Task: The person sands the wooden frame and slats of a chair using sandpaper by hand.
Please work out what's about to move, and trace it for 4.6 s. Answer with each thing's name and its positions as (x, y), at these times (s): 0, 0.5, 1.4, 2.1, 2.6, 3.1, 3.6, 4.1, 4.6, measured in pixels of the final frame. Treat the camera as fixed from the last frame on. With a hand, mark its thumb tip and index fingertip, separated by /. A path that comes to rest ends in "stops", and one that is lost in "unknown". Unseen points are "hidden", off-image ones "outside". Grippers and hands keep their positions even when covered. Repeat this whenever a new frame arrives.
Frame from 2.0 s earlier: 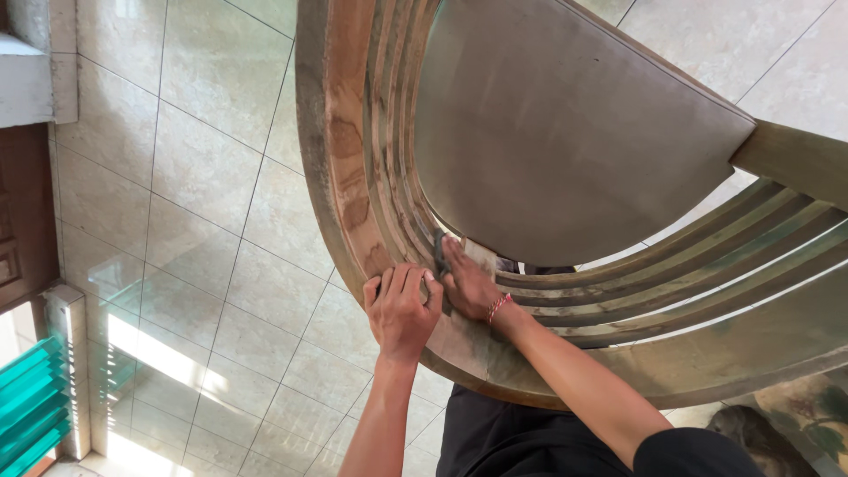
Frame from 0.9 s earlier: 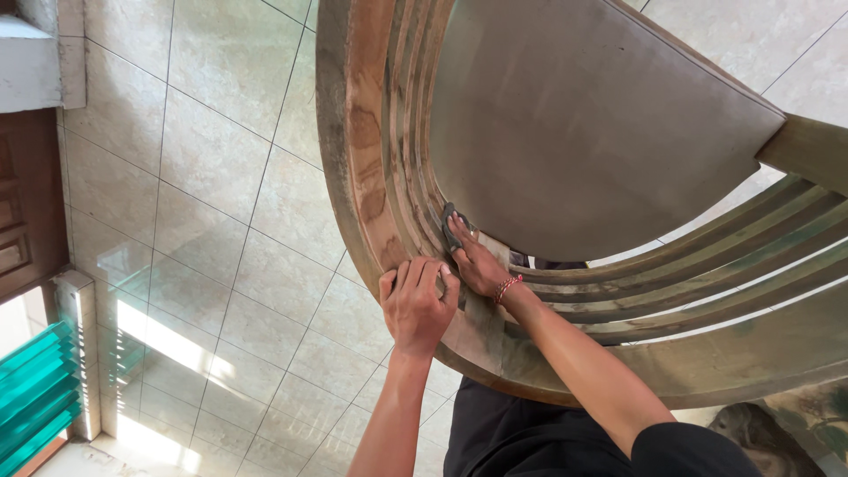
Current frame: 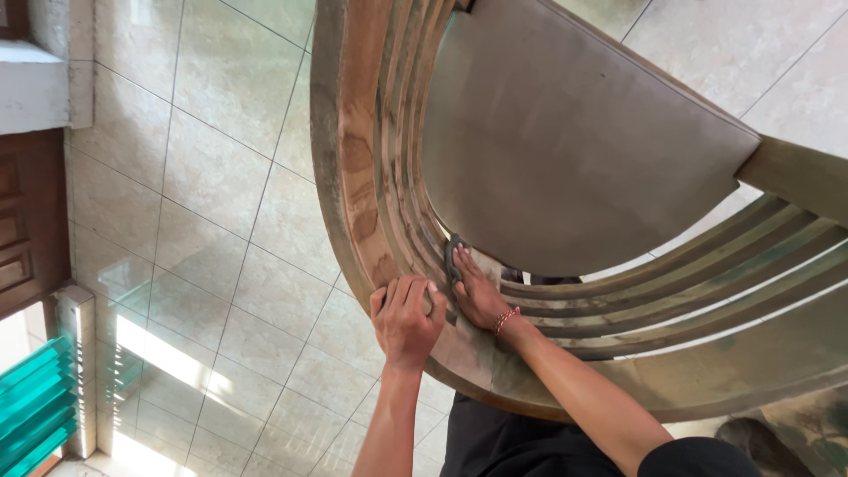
dark gray folded sandpaper: (452, 257) (456, 257) (445, 241) (440, 264) (431, 258) (437, 309) (447, 317) (416, 288) (380, 240)
left hand: (430, 283)/(428, 285) (430, 284)/(430, 288) (437, 289)/(437, 291) (440, 289)/(439, 290) (439, 286)/(438, 285) (409, 301)/(402, 279) (409, 302)/(402, 281) (380, 264)/(380, 245) (363, 241)/(363, 210)
right hand: (459, 284)/(456, 248) (458, 286)/(460, 251) (442, 268)/(449, 232) (446, 302)/(441, 260) (438, 298)/(426, 263) (458, 348)/(434, 297) (467, 360)/(438, 313) (431, 329)/(419, 273) (388, 296)/(376, 242)

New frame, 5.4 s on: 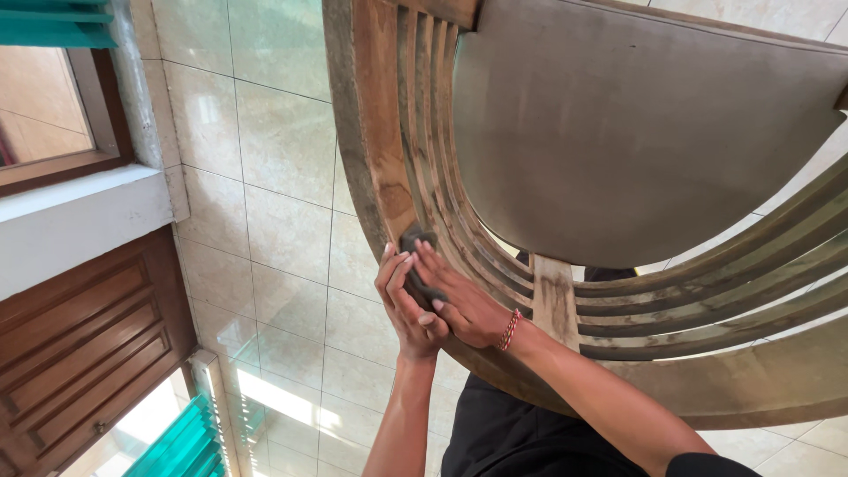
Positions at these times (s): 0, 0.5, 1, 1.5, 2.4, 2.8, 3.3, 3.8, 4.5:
dark gray folded sandpaper: (419, 257) (449, 247) (456, 236) (447, 227) (465, 226) (460, 216) (470, 230) (459, 214) (462, 223)
left hand: (425, 317)/(408, 258) (431, 276)/(430, 263) (461, 267)/(458, 265) (471, 264)/(460, 260) (473, 285)/(461, 256) (472, 278)/(464, 245) (467, 278)/(463, 246) (473, 283)/(465, 269) (482, 269)/(473, 247)
right hand: (432, 304)/(413, 255) (456, 284)/(453, 236) (456, 272)/(461, 227) (452, 272)/(449, 228) (473, 255)/(468, 211) (456, 240)/(459, 207) (462, 244)/(473, 215) (453, 234)/(461, 201) (459, 273)/(461, 229)

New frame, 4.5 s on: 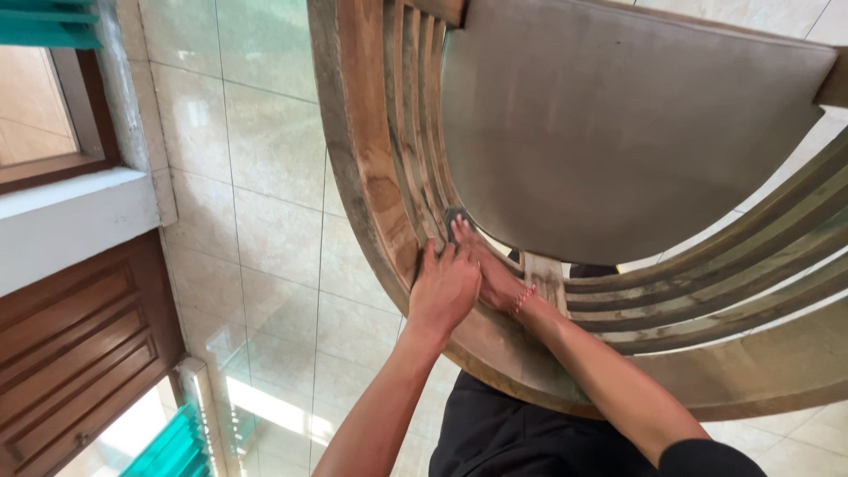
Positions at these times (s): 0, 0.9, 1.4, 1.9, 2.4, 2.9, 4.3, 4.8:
dark gray folded sandpaper: (454, 221) (426, 221) (448, 229) (448, 240) (449, 247) (455, 237) (432, 190) (447, 202)
left hand: (475, 269)/(465, 247) (472, 259)/(458, 258) (477, 273)/(465, 255) (450, 273)/(443, 249) (450, 266)/(436, 246) (461, 270)/(450, 247) (458, 259)/(454, 244) (458, 258)/(456, 236)
right hand: (454, 271)/(454, 227) (433, 277)/(427, 227) (448, 284)/(447, 242) (451, 277)/(449, 235) (454, 292)/(447, 252) (459, 277)/(456, 234) (431, 231)/(436, 188) (433, 226)/(451, 196)

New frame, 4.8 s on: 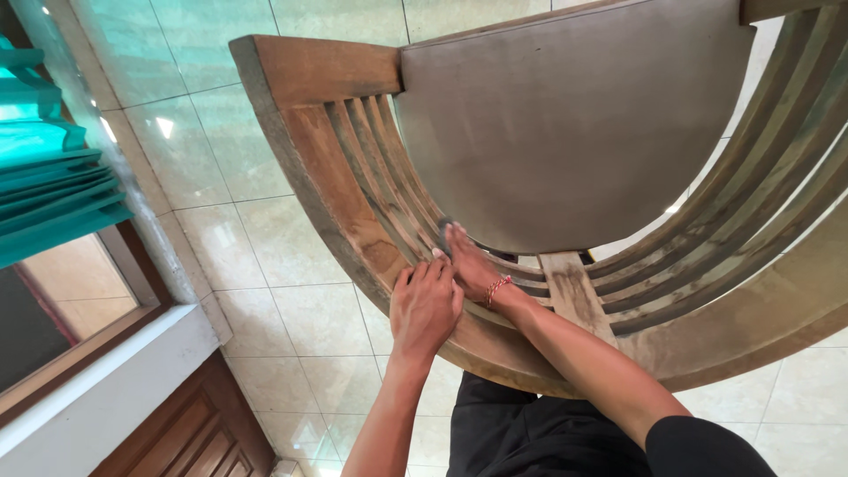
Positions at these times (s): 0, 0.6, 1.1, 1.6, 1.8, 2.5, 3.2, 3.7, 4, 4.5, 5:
dark gray folded sandpaper: (447, 232) (451, 233) (458, 203) (441, 218) (433, 211) (417, 218) (423, 237) (446, 286) (452, 283) (461, 280) (461, 290)
right hand: (439, 257)/(450, 225) (435, 242)/(463, 230) (452, 218)/(466, 196) (429, 219)/(444, 199) (429, 232)/(435, 204) (418, 251)/(416, 214) (425, 293)/(418, 247) (438, 337)/(431, 314) (461, 340)/(443, 301) (479, 317)/(458, 271) (486, 336)/(454, 288)

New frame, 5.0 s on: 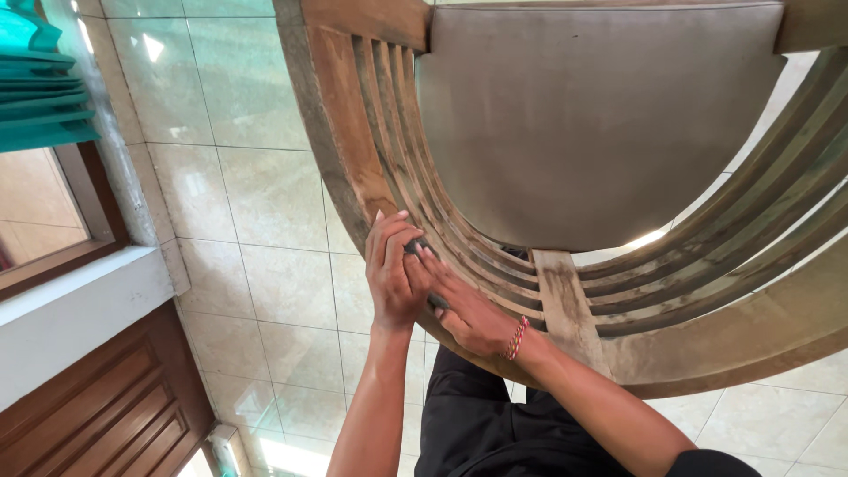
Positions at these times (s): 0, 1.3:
dark gray folded sandpaper: (423, 265) (409, 217)
right hand: (443, 314)/(415, 262) (410, 257)/(423, 207)

